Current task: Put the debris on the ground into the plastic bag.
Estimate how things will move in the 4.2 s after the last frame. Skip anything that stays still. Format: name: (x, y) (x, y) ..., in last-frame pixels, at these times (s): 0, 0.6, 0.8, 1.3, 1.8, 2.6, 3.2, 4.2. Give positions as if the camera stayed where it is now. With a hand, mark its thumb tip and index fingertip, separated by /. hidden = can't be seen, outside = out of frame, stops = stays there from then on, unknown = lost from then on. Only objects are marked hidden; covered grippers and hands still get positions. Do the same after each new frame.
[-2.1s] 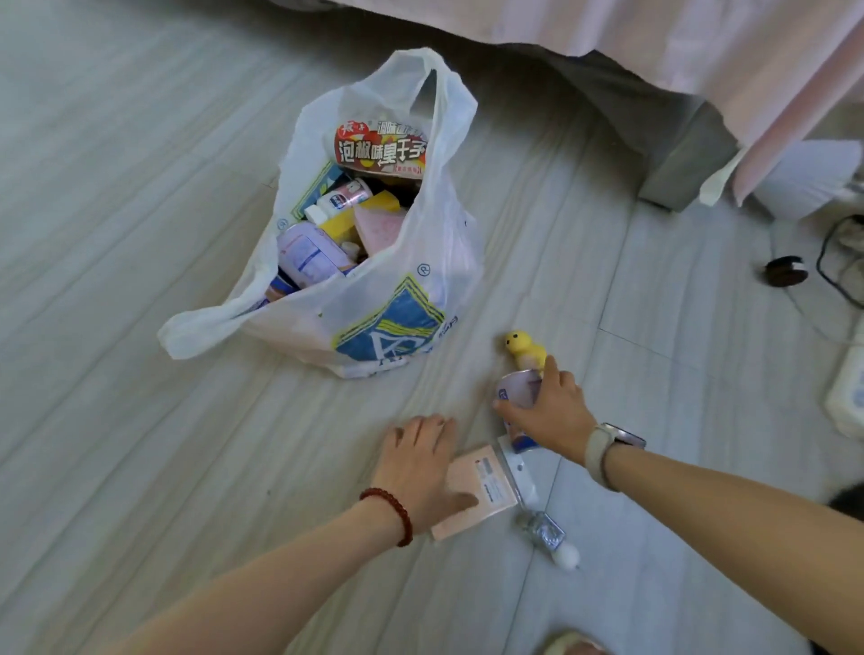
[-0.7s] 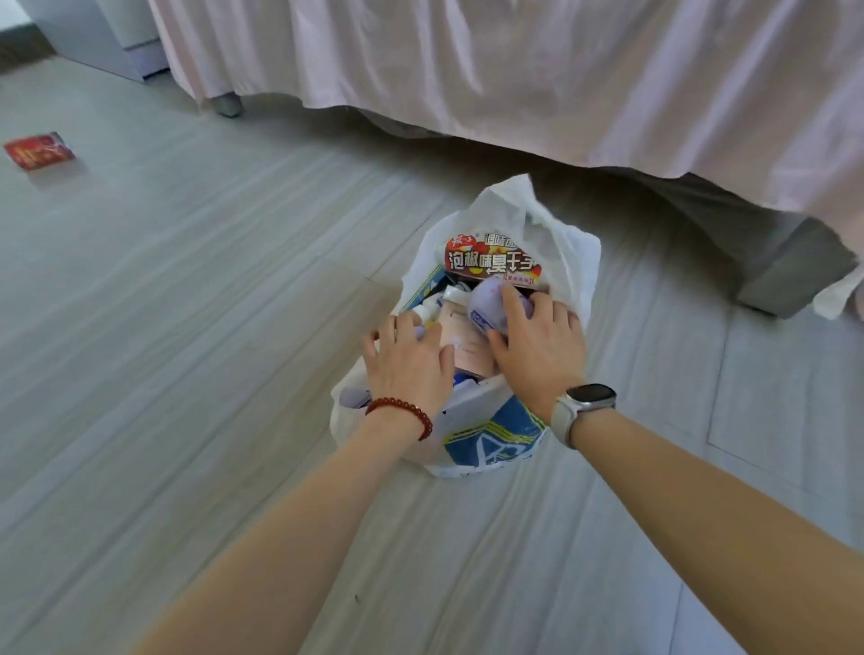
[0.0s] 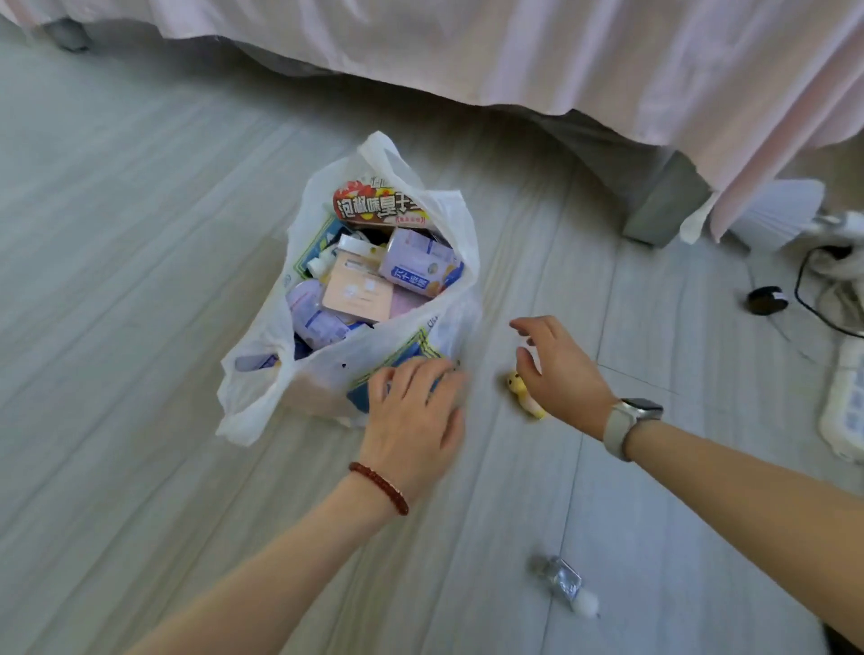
yellow toy figure: (525, 396) (532, 396) (548, 403) (458, 254) (363, 273) (384, 280) stops
small glass bottle with white round cap: (568, 585) (568, 585) (556, 563) (365, 288) (355, 244) stops
small dark jar with black lid: (767, 301) (767, 301) (767, 301) (767, 301) (767, 301) (767, 301) (767, 301) (673, 298)
left hand: (458, 403)/(460, 378) (544, 648)/(573, 583) (548, 583)/(546, 566) (381, 292)/(355, 270) (327, 262)/(327, 230) (465, 199)/(470, 174) (647, 283)/(634, 240) (595, 329)/(583, 305)
right hand: (520, 347)/(512, 322) (531, 411)/(536, 392) (545, 416)/(544, 402) (444, 275)/(457, 232) (386, 300)/(384, 268) (545, 226)/(538, 201) (800, 308)/(805, 298) (648, 304)/(662, 282)

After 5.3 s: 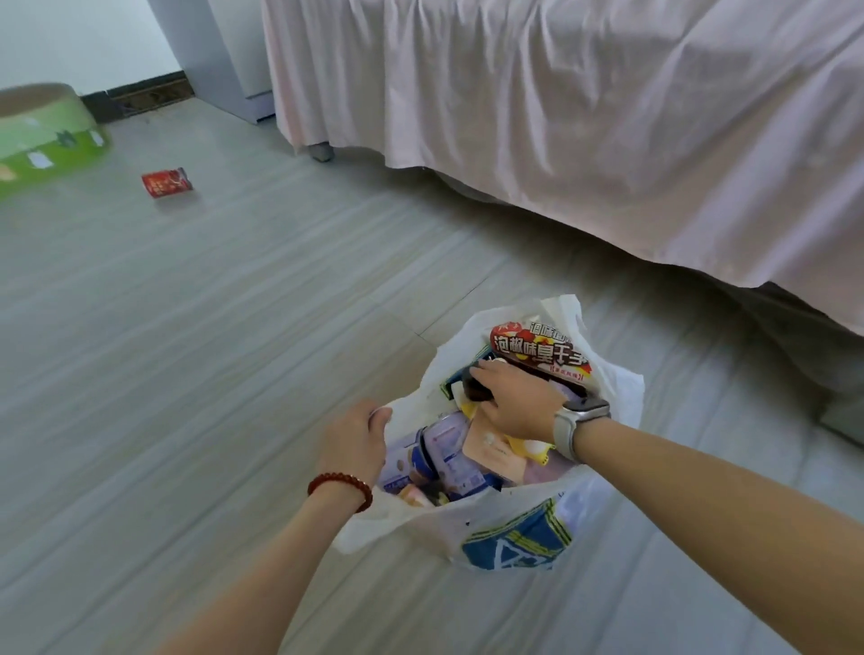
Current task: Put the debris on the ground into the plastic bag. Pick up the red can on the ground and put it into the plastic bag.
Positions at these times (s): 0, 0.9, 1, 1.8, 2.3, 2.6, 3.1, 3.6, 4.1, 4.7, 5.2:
small dark jar with black lid: (478, 385) (440, 339) (440, 339) hidden hidden hidden hidden hidden hidden hidden hidden
red can: (166, 182) (166, 182) (166, 182) (166, 182) (166, 182) (166, 182) (166, 182) (166, 182) (161, 156) outside outside
right hand: (482, 396)/(473, 375) (566, 408)/(548, 366) (555, 419)/(537, 373) unknown

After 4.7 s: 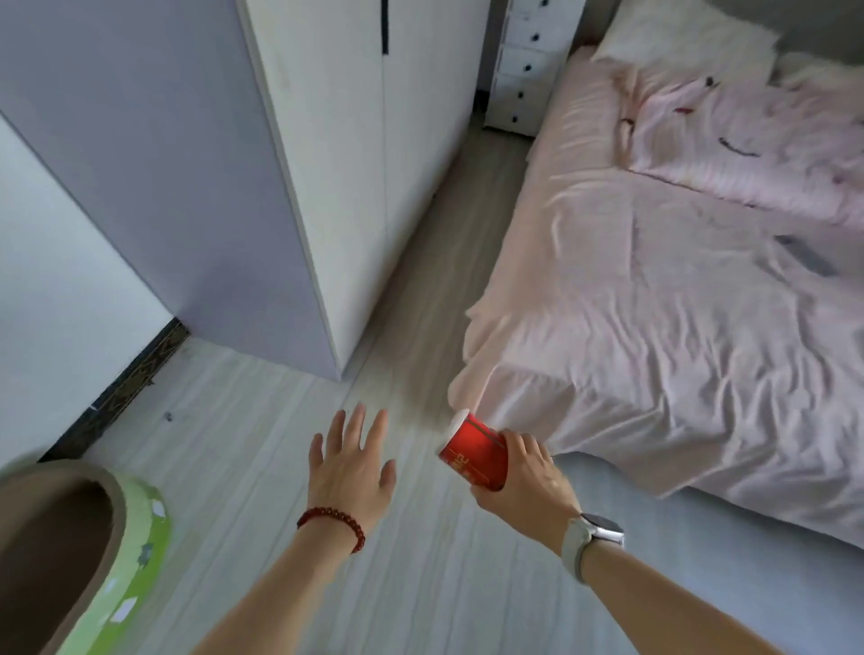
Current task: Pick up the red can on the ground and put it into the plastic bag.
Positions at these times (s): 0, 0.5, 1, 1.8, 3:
red can: (475, 451) outside outside outside outside
left hand: (391, 450)/(378, 398) outside outside outside outside
right hand: (469, 476)/(494, 426) outside outside outside outside

